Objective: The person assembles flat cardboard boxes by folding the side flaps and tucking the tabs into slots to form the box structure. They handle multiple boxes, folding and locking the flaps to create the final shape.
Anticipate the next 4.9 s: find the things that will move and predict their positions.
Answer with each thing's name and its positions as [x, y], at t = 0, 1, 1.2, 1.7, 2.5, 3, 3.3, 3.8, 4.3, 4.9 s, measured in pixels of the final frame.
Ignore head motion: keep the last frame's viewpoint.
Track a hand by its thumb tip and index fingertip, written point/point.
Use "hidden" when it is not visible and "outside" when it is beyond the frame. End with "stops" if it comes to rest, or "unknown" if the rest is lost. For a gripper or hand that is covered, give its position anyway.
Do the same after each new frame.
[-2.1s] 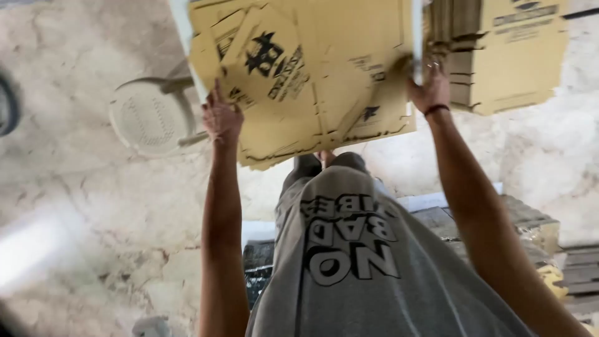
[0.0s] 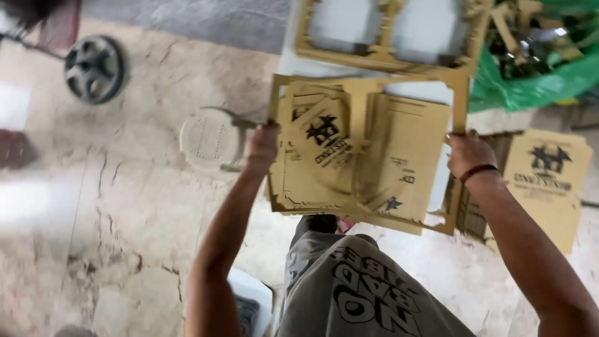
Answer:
die-cut cardboard offcut frame: [363, 150] [369, 132] [338, 144] [384, 165] [387, 159] [375, 168] [371, 170] [358, 178] [363, 162] [366, 161]
left hand: [275, 128]/[278, 133] [278, 133]/[286, 127] [254, 151]/[262, 139] [313, 164]/[323, 150] [315, 153]/[324, 146] [292, 175]/[308, 164] [294, 160]/[304, 153] [280, 179]/[291, 167] [286, 149]/[299, 140] [285, 155]/[302, 143]
right hand: [457, 155]/[446, 144] [472, 141]/[456, 124] [448, 158]/[430, 141] [460, 185]/[454, 168] [464, 189]/[460, 173] [457, 197]/[446, 178] [453, 192]/[451, 169] [441, 202]/[436, 181] [443, 186]/[440, 170] [443, 192]/[439, 172]

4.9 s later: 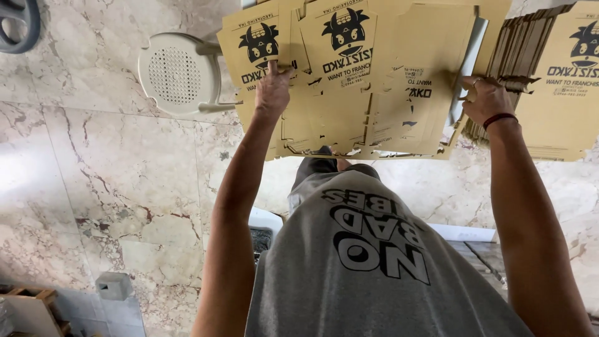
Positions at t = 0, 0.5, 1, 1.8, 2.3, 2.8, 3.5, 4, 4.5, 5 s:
die-cut cardboard offcut frame: [374, 80] [375, 79] [374, 80] [380, 88] [381, 86] [383, 53] outside outside outside outside
printed cardboard box blanks: [262, 82] [262, 82] [262, 82] [262, 82] [262, 82] [262, 82] [262, 82] [262, 82] [262, 82] [272, 94]
left hand: [275, 87]/[293, 67] [278, 87]/[285, 65] [282, 90]/[284, 72] [278, 95]/[291, 74] [279, 83]/[289, 64] [249, 51]/[279, 31] outside outside outside [259, 129]/[249, 128]
right hand: [469, 104]/[464, 80] [474, 100]/[464, 81] [471, 101]/[466, 80] [507, 107]/[483, 79] [512, 106]/[488, 79] [559, 71]/[532, 36] outside unknown

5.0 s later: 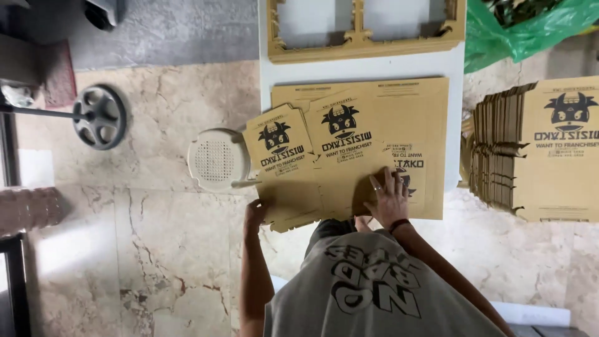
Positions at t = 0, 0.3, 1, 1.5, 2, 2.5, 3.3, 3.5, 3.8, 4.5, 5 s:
printed cardboard box blanks: [284, 167] [270, 176] [321, 157] [336, 158] [337, 178] [322, 159] [450, 159] [573, 153] [585, 140] [559, 138] [559, 138]
printed cardboard box blanks: [351, 150] [339, 150] [327, 160] [340, 162] [340, 181] [324, 156] [432, 156] [550, 153] [563, 142] hidden hidden
two-logo printed cardboard sheets: [388, 136] [388, 136] [388, 136] [388, 136] [388, 136] [388, 136] [388, 136] [388, 136] [388, 136] [388, 136] [352, 141]
left hand: [273, 197]/[265, 197] [252, 205]/[244, 193] [296, 192]/[293, 184] [326, 127]/[318, 93] [325, 133]/[321, 103] [270, 146]/[261, 129] [397, 116]/[390, 99] [545, 80]/[547, 61] [574, 77]/[576, 55] [505, 106]/[505, 69] [321, 104]/[317, 80]
right hand: [365, 202]/[370, 173] [355, 202]/[357, 177] [365, 198]/[363, 189] [366, 202]/[375, 212] [360, 216]/[362, 215] [360, 209]/[364, 203] [484, 217]/[482, 214] [566, 213]/[563, 210] [589, 196]/[565, 223] [586, 190]/outside [433, 196]/[439, 197]

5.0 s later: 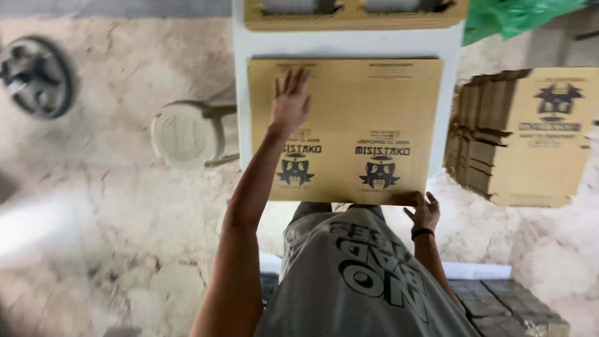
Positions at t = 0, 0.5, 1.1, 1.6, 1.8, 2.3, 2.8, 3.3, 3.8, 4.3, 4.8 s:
two-logo printed cardboard sheets: [342, 131] [339, 118] [345, 125] [332, 121] [334, 121] [336, 111] [338, 109] [325, 114] [330, 112] [332, 113] [328, 118]
left hand: [312, 93]/[308, 66] [404, 75]/[414, 38] [274, 68]/[268, 65] [267, 63]/[263, 56] [280, 68]/[271, 49] [407, 72]/[406, 44] [390, 62]/[389, 44] [328, 78]/[313, 50] [253, 166]/[243, 156] [256, 168]/[248, 156] [255, 169]/[250, 158]
right hand: [419, 190]/[424, 190] [425, 181]/[425, 178] [421, 182]/[423, 181] [415, 182]/[418, 177] [412, 184]/[422, 191] [413, 188]/[416, 191] [415, 181]/[420, 176] [404, 180]/[412, 177] [415, 178]/[411, 187] [414, 179]/[412, 184] [411, 180]/[411, 182]

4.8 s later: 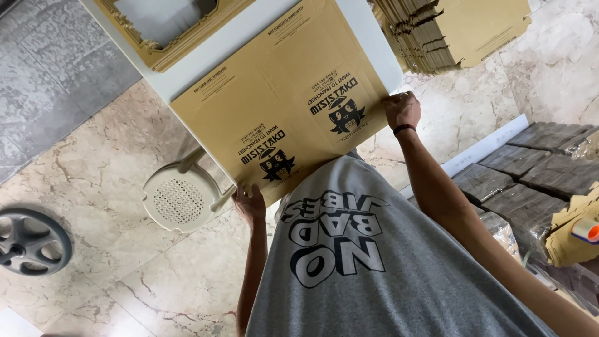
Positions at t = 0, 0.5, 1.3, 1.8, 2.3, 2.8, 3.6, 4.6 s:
two-logo printed cardboard sheets: [283, 98] [284, 97] [288, 97] [289, 95] [290, 107] [291, 106] [289, 111] [282, 108]
left hand: [254, 184]/[244, 179] [254, 184]/[241, 178] [253, 184]/[241, 177] [246, 190]/[234, 184] [248, 200]/[237, 195] [258, 209]/[244, 202] [339, 135]/[329, 108] [346, 121]/[361, 92]
right hand: [390, 100]/[391, 102] [391, 99]/[391, 101] [380, 99]/[389, 97] [380, 110]/[381, 114] [396, 102]/[400, 101] [389, 102]/[386, 104] [373, 133]/[378, 132] [372, 130]/[374, 129]

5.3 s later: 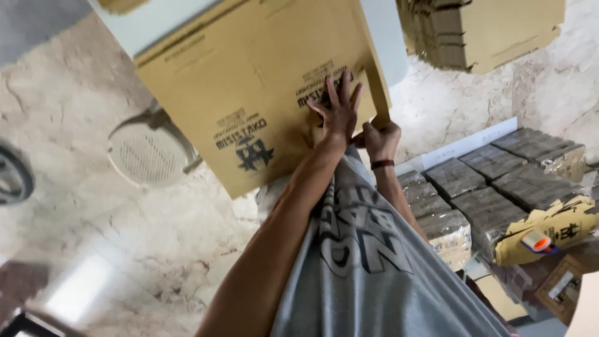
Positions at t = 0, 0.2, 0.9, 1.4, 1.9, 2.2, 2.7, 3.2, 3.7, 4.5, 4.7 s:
two-logo printed cardboard sheets: [267, 84] [266, 78] [263, 70] [263, 71] [267, 73] [264, 66] [268, 69] [266, 83] [271, 92] [276, 96] [278, 101]
left hand: [339, 95]/[359, 71] [339, 97]/[363, 68] [338, 66]/[344, 6] [354, 34]/outside [349, 38]/outside [340, 49]/outside [355, 49]/outside [336, 58]/[317, 22] [279, 142]/[272, 114] [297, 150]/[268, 100] [291, 143]/[267, 100]
right hand: [365, 117]/[366, 114] [371, 113]/[374, 112] [367, 55]/[368, 72] [362, 47]/[368, 62] [368, 42]/[365, 63] [366, 36]/[365, 58] [382, 9]/[371, 39] [387, 51]/[387, 58] [315, 149]/[316, 147] [293, 156]/[300, 151] [291, 157]/[296, 155]

